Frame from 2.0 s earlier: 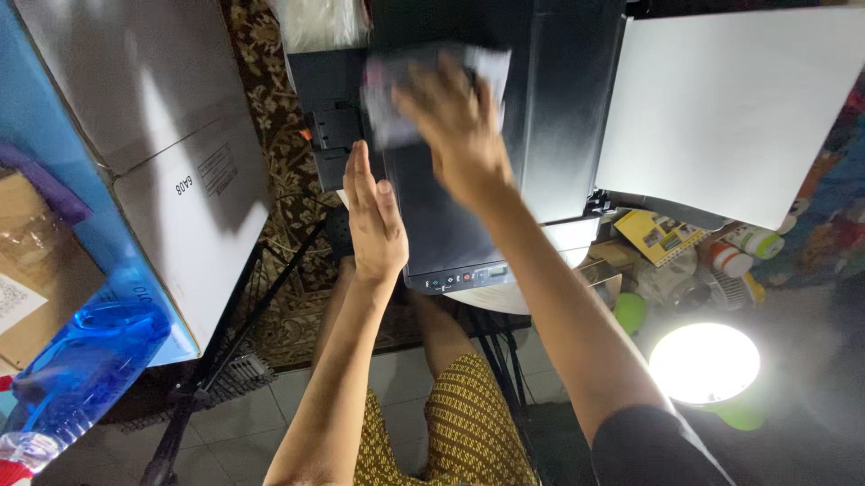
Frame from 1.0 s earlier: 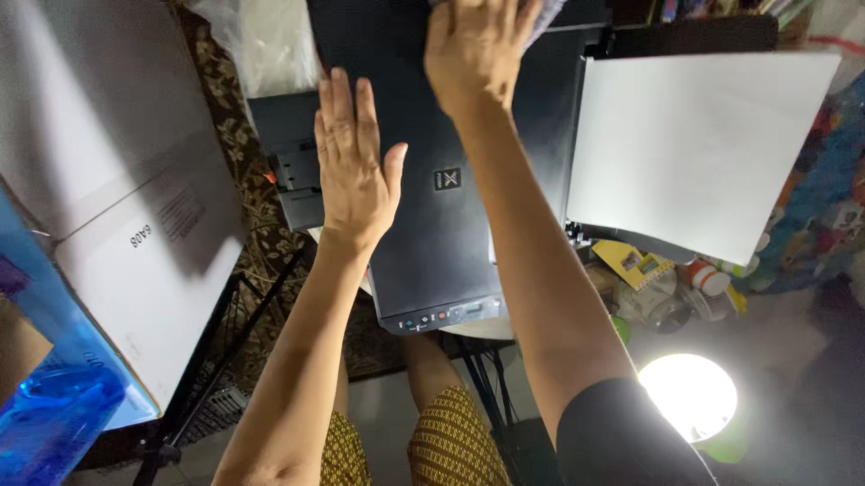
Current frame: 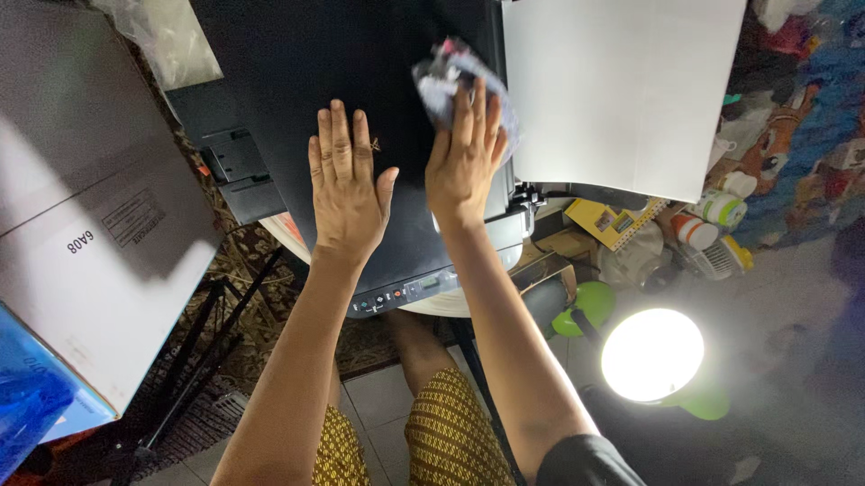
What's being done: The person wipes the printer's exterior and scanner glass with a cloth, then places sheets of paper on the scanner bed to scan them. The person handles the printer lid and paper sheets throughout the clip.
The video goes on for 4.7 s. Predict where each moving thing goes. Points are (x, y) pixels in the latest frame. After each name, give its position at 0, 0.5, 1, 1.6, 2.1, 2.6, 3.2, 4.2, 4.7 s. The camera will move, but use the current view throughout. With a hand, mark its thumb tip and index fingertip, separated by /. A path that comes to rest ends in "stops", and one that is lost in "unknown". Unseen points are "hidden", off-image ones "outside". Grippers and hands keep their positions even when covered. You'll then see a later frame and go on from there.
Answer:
grey cleaning cloth: (462, 92) (430, 121) (400, 220) (266, 153) (207, 111) (278, 255) (278, 248) (233, 172) (214, 39)
left hand: (396, 164)/(355, 113) (360, 208)/(315, 165) (287, 266)/(256, 226) (251, 275)/(278, 243) (253, 281)/(290, 247) (252, 282)/(283, 249) (243, 287)/(279, 255) (161, 234)/(209, 203) (139, 248)/(174, 199)
right hand: (446, 128)/(461, 85) (410, 158)/(413, 116) (391, 252)/(375, 219) (272, 218)/(260, 186) (224, 183)/(216, 142) (282, 303)/(282, 273) (280, 292)/(284, 254) (248, 205)/(233, 157) (277, 87)/(193, 11)

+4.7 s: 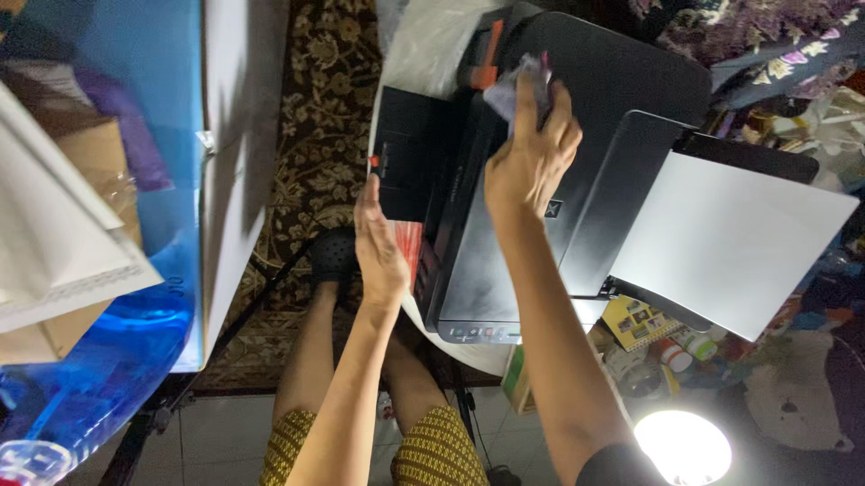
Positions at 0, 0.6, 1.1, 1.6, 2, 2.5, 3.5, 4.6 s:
grey cleaning cloth: (519, 89) (503, 215) (532, 330) (422, 323) (467, 321) hidden hidden hidden
flat printed sheet: hidden hidden hidden hidden hidden (443, 154) (407, 146) (592, 425)
left hand: (370, 212)/(374, 176) (483, 248)/(465, 205) (539, 314)/(521, 261) (506, 313)/(481, 267) (495, 307)/(471, 262) (415, 244)/(395, 223) (379, 193)/(373, 204) outside
right hand: (529, 137)/(535, 72) (532, 261)/(543, 209) (579, 343)/(611, 335) (510, 317)/(503, 300) (534, 310)/(536, 298) (472, 364)/(465, 358) (409, 226)/(393, 223) (539, 334)/(562, 310)

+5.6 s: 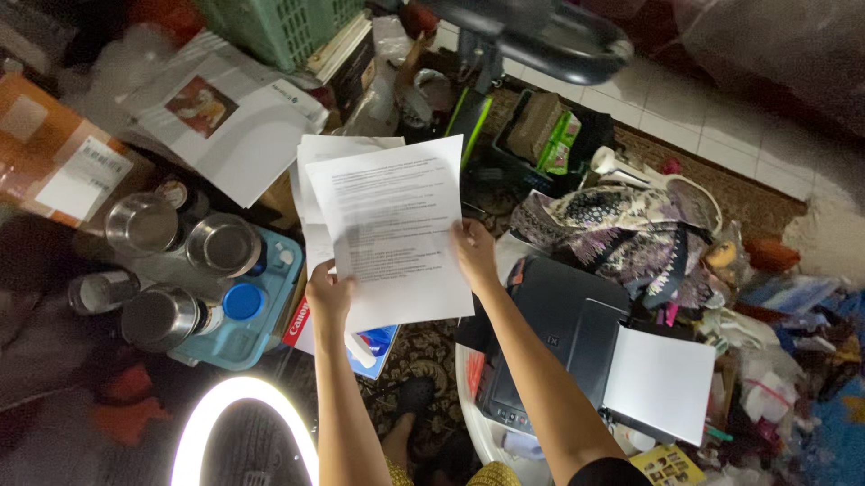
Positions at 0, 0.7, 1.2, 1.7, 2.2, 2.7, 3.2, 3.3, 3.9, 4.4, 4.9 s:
flat printed sheet: (395, 232) (363, 218) (374, 219) (374, 219) (374, 219) (374, 219) (374, 219) (374, 219) (374, 219) hidden hidden
black scanner lid: (557, 343) (557, 343) (557, 343) (557, 343) (557, 343) (557, 343) (581, 339) (607, 346) (741, 402) (751, 414) (751, 414)
creased printed sheet: hidden hidden hidden hidden hidden hidden hidden hidden (605, 346) (605, 346) (579, 337)
left hand: (353, 278)/(337, 262) (321, 252)/(307, 237) (319, 248)/(285, 227) (515, 287)/(489, 240) (690, 362)/(690, 326) (564, 332)/(545, 309) (551, 326)/(535, 326) (568, 337)/(554, 336) (605, 380)/(597, 361) (557, 356)/(556, 334) (554, 349)/(548, 328)
right hand: (456, 227)/(453, 227) (408, 245)/(419, 232) (406, 243)/(428, 226) (673, 320)/(721, 300) (781, 461)/(833, 464) (597, 387)/(620, 382) (558, 380)/(584, 372) (570, 389)/(595, 378) outside/(766, 479) (699, 428)/(715, 425) (599, 356)/(605, 363)

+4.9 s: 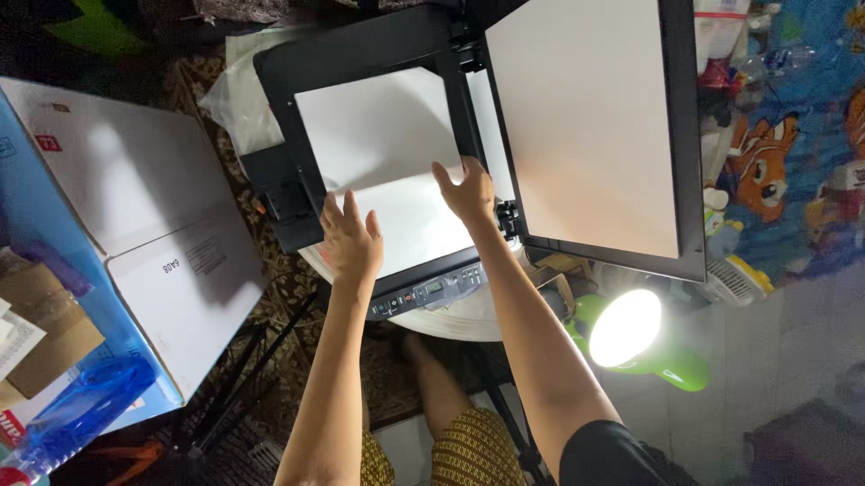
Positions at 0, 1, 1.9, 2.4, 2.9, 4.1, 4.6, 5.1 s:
creased printed sheet: (389, 173) (372, 180) (375, 179) (381, 205) (409, 220) (409, 212) (418, 201) (405, 218)
left hand: (371, 215)/(345, 194) (313, 203)/(318, 187) (419, 244)/(423, 222) (419, 239)/(421, 218) (401, 228)/(405, 233) (405, 223)/(403, 223) (403, 224)/(401, 224) (387, 224)/(387, 229)
right hand: (436, 169)/(456, 165) (432, 237)/(455, 225) (437, 238)/(434, 225) (429, 238)/(423, 225) (410, 249)/(414, 226) (412, 239)/(409, 226) (409, 243)/(406, 230) (423, 236)/(422, 234)

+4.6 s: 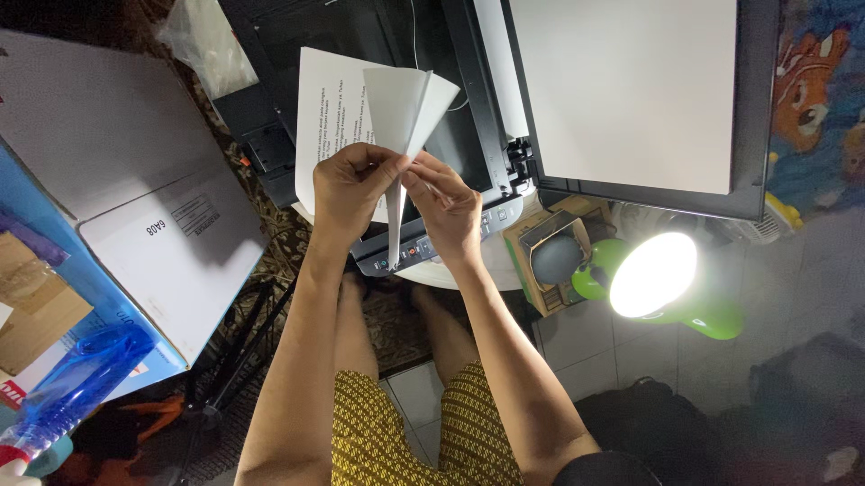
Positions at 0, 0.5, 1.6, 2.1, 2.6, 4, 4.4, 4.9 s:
creased printed sheet: (416, 128) (402, 151) (383, 169) (399, 189) (448, 151) (394, 137) (386, 169) (189, 425)
second creased printed sheet: (335, 119) (335, 118) (339, 86) (341, 210) (139, 93) (441, 193) (395, 204) (298, 405)
left hand: (400, 158)/(398, 159) (382, 159)/(381, 165) (317, 213)/(356, 221) (246, 197)/(320, 185) (228, 168)/(208, 146) (290, 152)/(284, 149) (247, 247)/(247, 210) outside
right hand: (408, 181)/(404, 166) (424, 173)/(423, 171) (426, 201)/(420, 185) (460, 285)/(443, 231) (521, 245)/(530, 214) (456, 221)/(464, 203) (434, 224)/(438, 208) (369, 427)/(391, 336)

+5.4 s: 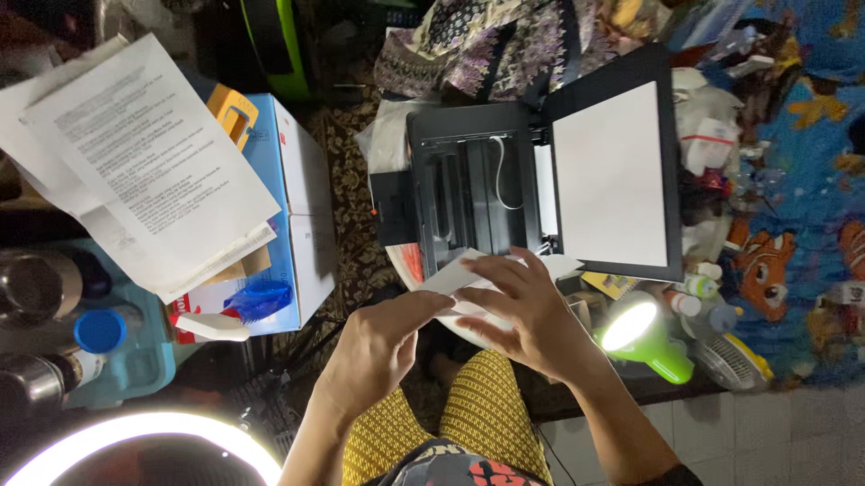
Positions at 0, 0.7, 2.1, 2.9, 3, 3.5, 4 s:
creased printed sheet: (487, 277) (530, 334) (511, 265) (547, 297) (548, 325) (529, 316) (533, 267)
left hand: (421, 322)/(449, 298) (496, 327)/(499, 309) (409, 223)/(427, 231) (487, 271)/(490, 250) (486, 273)/(487, 252) (484, 284)/(481, 261) (473, 251)/(453, 223)
right hand: (466, 327)/(464, 303) (550, 340)/(550, 324) (582, 297)/(556, 290) (614, 306)/(585, 285) (621, 310)/(588, 285) (592, 318)/(575, 304) (582, 280)/(572, 270)

